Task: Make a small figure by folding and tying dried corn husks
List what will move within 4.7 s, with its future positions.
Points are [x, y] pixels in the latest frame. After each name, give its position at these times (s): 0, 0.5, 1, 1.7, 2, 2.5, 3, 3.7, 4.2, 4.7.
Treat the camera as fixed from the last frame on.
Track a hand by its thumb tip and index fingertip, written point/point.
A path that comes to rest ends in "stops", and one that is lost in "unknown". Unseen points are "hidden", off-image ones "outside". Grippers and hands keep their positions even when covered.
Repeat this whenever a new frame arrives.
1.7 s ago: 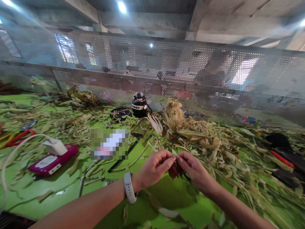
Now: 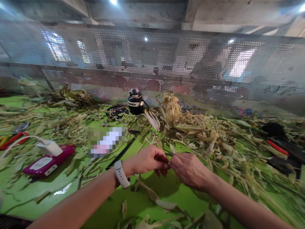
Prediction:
small folded corn husk figure: [169, 163] [173, 154] hidden hidden hidden [160, 144] [160, 144] [166, 155] [157, 149] [143, 131]
left hand: [175, 169]/[171, 170] [180, 159]/[172, 165] [135, 140]/[135, 149] [120, 139]/[122, 145] [123, 137]/[125, 141] [163, 143]/[165, 145] [162, 142]/[161, 147] [166, 157]/[167, 165] [161, 149]/[158, 156] [146, 129]/[145, 135]
right hand: [172, 165]/[173, 169] [176, 154]/[175, 160] [178, 154]/[178, 157] [168, 164]/[167, 165] [175, 123]/[179, 127] [163, 141]/[167, 139] [170, 148]/[171, 150] [164, 150]/[167, 155] [173, 139]/[173, 144] [191, 129]/[186, 126]

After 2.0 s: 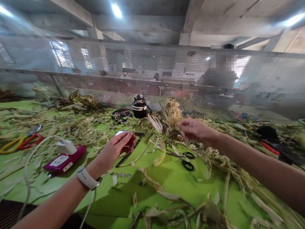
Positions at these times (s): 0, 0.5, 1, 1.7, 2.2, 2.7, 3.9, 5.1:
small folded corn husk figure: hidden [165, 142] [165, 143] [170, 152] [161, 148] [149, 132] [148, 130] [163, 144]
broad yellowish corn husk clump: hidden hidden hidden hidden hidden [186, 130] [172, 164] [172, 164]
left hand: [134, 136]/[134, 140] [168, 141]/[169, 143] [166, 141]/[165, 145] [171, 154]/[171, 161] [165, 148]/[162, 154] [151, 130]/[150, 136] [149, 127]/[149, 133] [163, 145]/[166, 149]
right hand: [177, 124]/[181, 127] [168, 140]/[170, 138] [173, 146]/[174, 149] [168, 149]/[170, 153] [175, 139]/[176, 144] [191, 130]/[187, 127] [164, 141]/[163, 142] [165, 143]/[158, 142]

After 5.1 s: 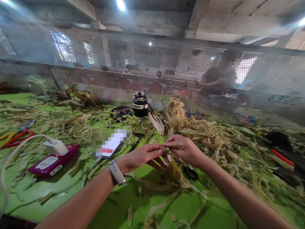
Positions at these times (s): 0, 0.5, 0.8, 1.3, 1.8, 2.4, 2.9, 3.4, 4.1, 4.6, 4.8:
small folded corn husk figure: [166, 149] [165, 145] [164, 145] [161, 146] [164, 147] [165, 141] [168, 141] [171, 143] [172, 151] [166, 146] [165, 145]
thin pale corn husk strip: [165, 155] [164, 154] [163, 154] [163, 154] [162, 144] [162, 140] [167, 143] [170, 145] [172, 153] [166, 150] [165, 145]
left hand: [166, 152]/[169, 156] [166, 146]/[168, 151] [164, 146]/[165, 154] [161, 147]/[165, 150] [164, 150]/[166, 155] [163, 146]/[167, 146] [167, 150]/[170, 143] [169, 153]/[170, 142] [169, 154]/[170, 154] [168, 150]/[165, 146] [167, 149]/[165, 145]
right hand: [167, 149]/[160, 147] [174, 136]/[174, 141] [166, 144]/[166, 142] [167, 147]/[161, 144] [168, 148]/[166, 149] [171, 139]/[173, 140] [172, 141]/[172, 141] [173, 140]/[174, 142] [174, 149]/[175, 149] [172, 144]/[173, 146] [168, 149]/[169, 150]

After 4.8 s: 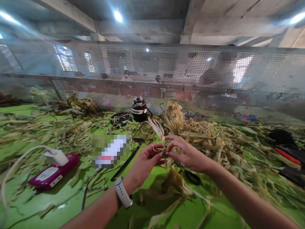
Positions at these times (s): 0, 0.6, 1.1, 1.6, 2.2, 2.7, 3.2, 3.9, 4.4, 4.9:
small folded corn husk figure: [164, 150] [165, 148] [165, 147] [162, 146] [163, 145] [164, 151] [163, 153] [163, 152] [163, 153] [158, 152]
thin pale corn husk strip: [164, 150] [165, 147] [165, 146] [162, 143] [163, 144] [164, 150] [163, 151] [163, 149] [164, 146] [160, 147]
left hand: [166, 154]/[164, 149] [167, 154]/[168, 149] [165, 151]/[164, 149] [162, 150]/[163, 145] [162, 150]/[164, 147] [164, 151]/[158, 138] [165, 152]/[158, 139] [165, 152]/[164, 150] [163, 151]/[163, 151] [162, 151]/[157, 152]
right hand: [168, 154]/[168, 155] [168, 151]/[168, 154] [165, 151]/[167, 152] [163, 148]/[166, 151] [166, 145]/[167, 143] [165, 155]/[162, 158] [169, 159]/[160, 158] [166, 157]/[162, 157] [165, 157]/[164, 157] [163, 168]/[154, 163]

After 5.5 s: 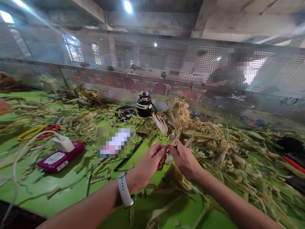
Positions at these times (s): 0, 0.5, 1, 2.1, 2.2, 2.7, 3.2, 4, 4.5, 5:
small folded corn husk figure: [168, 147] [171, 147] [171, 146] [170, 153] [169, 153] [168, 156] [168, 157] [170, 153] [167, 154] [169, 151]
left hand: [169, 148]/[165, 155] [173, 152]/[168, 157] [172, 151]/[167, 160] [176, 156]/[170, 161] [176, 156]/[168, 162] [171, 156]/[166, 164] [170, 156]/[165, 165] [170, 155]/[169, 162] [166, 147]/[161, 160] [171, 153]/[169, 161]
right hand: [169, 145]/[169, 150] [171, 141]/[174, 152] [171, 140]/[175, 152] [171, 159]/[167, 154] [171, 159]/[167, 154] [171, 164]/[165, 154] [170, 165]/[163, 155] [171, 158]/[166, 150] [166, 160]/[162, 154] [170, 157]/[166, 149]

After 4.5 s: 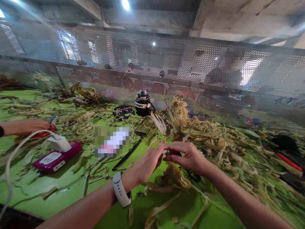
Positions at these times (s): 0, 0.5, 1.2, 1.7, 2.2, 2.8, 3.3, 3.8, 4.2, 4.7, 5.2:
small folded corn husk figure: [165, 153] [168, 150] [169, 148] [170, 151] [169, 150] [168, 145] [170, 151] [170, 149] [167, 151] stops
left hand: [165, 146]/[160, 159] [170, 151]/[168, 160] [165, 153]/[167, 156] [163, 157]/[168, 157] [164, 157]/[168, 159] [168, 148]/[166, 152] [173, 154]/[170, 159] [170, 149]/[168, 159] [168, 153]/[168, 158] [166, 152]/[167, 159] [164, 154]/[165, 159]
right hand: [165, 159]/[161, 153] [168, 156]/[164, 147] [172, 157]/[167, 138] [175, 153]/[170, 149] [173, 154]/[168, 149] [173, 148]/[170, 140] [172, 157]/[165, 147] [171, 153]/[166, 144] [171, 155]/[163, 148] stops

